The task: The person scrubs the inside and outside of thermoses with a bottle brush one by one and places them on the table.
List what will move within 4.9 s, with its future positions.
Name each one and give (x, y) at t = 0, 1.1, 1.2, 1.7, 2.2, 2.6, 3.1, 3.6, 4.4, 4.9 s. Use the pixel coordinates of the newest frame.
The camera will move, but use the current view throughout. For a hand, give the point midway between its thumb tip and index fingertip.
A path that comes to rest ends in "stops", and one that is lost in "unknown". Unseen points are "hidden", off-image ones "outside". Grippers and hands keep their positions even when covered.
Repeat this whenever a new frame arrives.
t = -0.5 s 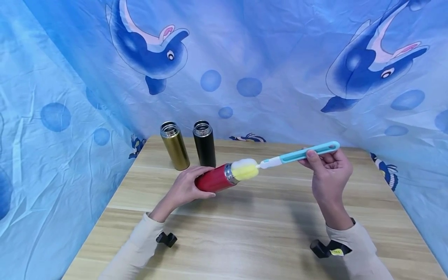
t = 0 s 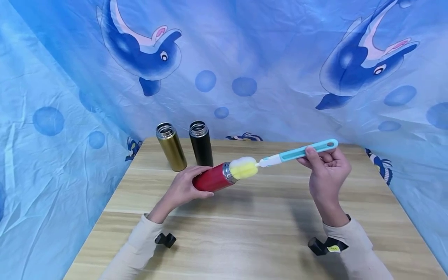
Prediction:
yellow sponge bottle brush with blue handle: (283, 157) (288, 155) (293, 154) (293, 157) (279, 162) (277, 160) (276, 156) (273, 150) (277, 148) (280, 149)
right hand: (308, 148) (322, 146) (328, 145) (330, 146) (315, 149) (311, 148) (310, 145) (305, 140) (306, 141) (309, 142)

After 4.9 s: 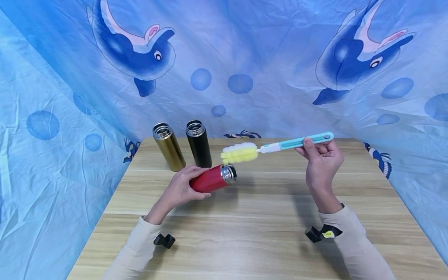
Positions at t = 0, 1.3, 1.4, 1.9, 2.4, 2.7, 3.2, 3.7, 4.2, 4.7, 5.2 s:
red thermos: (209, 180) (204, 178) (204, 178) (203, 178) (204, 179) (204, 181) (205, 183) (207, 184) (211, 185) (215, 188) (219, 190)
yellow sponge bottle brush with blue handle: (277, 146) (282, 157) (283, 158) (283, 161) (283, 161) (284, 159) (287, 157) (289, 155) (291, 154) (285, 151) (278, 150)
right hand: (305, 138) (311, 146) (312, 146) (313, 146) (315, 146) (316, 147) (320, 145) (323, 145) (326, 145) (321, 143) (314, 142)

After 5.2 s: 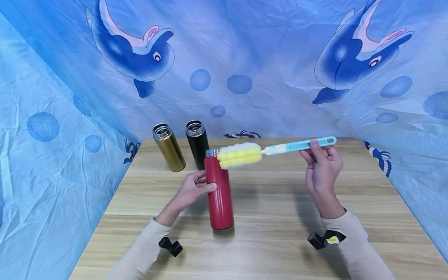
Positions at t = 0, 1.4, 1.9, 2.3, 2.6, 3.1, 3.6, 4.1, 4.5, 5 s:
yellow sponge bottle brush with blue handle: (277, 149) (268, 158) (266, 167) (266, 175) (265, 181) (264, 192) (264, 189) (265, 180) (266, 171) (267, 162)
right hand: (313, 141) (300, 149) (297, 157) (297, 164) (296, 168) (295, 172) (295, 171) (296, 164) (297, 158) (299, 151)

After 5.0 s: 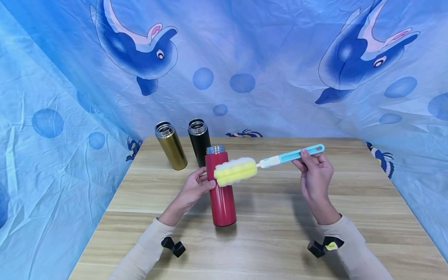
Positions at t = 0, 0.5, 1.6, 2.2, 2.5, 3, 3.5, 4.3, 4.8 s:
yellow sponge bottle brush with blue handle: (270, 162) (270, 158) (269, 152) (267, 152) (269, 152) (270, 147) (268, 154) (266, 164) (267, 174)
right hand: (302, 150) (303, 147) (303, 142) (302, 144) (303, 144) (306, 141) (301, 147) (299, 155) (299, 162)

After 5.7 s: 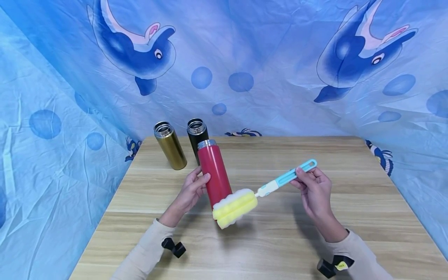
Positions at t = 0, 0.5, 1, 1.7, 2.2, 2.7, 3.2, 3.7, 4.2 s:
yellow sponge bottle brush with blue handle: (265, 190) (267, 186) (268, 178) (267, 170) (267, 169) (268, 165) (267, 157) (266, 152) (266, 149)
left hand: (206, 170) (207, 171) (209, 176) stops
right hand: (296, 170) (298, 167) (299, 163) (300, 157) (299, 156) (300, 153) (299, 146) (299, 143) (300, 141)

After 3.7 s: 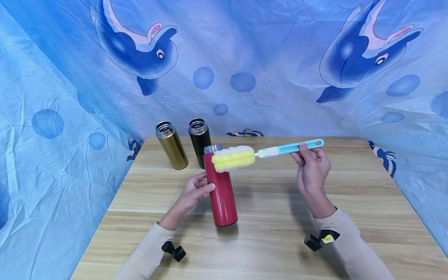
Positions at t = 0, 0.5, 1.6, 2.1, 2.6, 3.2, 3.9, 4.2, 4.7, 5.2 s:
red thermos: (221, 186) (220, 187) (219, 188) (218, 188) (215, 187) (212, 185) (205, 179) (203, 177) (201, 174) (200, 174)
yellow sponge bottle brush with blue handle: (268, 152) (268, 149) (266, 155) (266, 161) (264, 170) (266, 179) (267, 191) (268, 196) (266, 193) (265, 193)
left hand: (211, 180) (211, 178) (211, 182) (210, 181) (206, 180) (203, 179) (196, 175) (192, 172) stops
right hand: (301, 144) (302, 142) (299, 146) (298, 150) (297, 158) (298, 166) (299, 173) (299, 176) (296, 177) (294, 177)

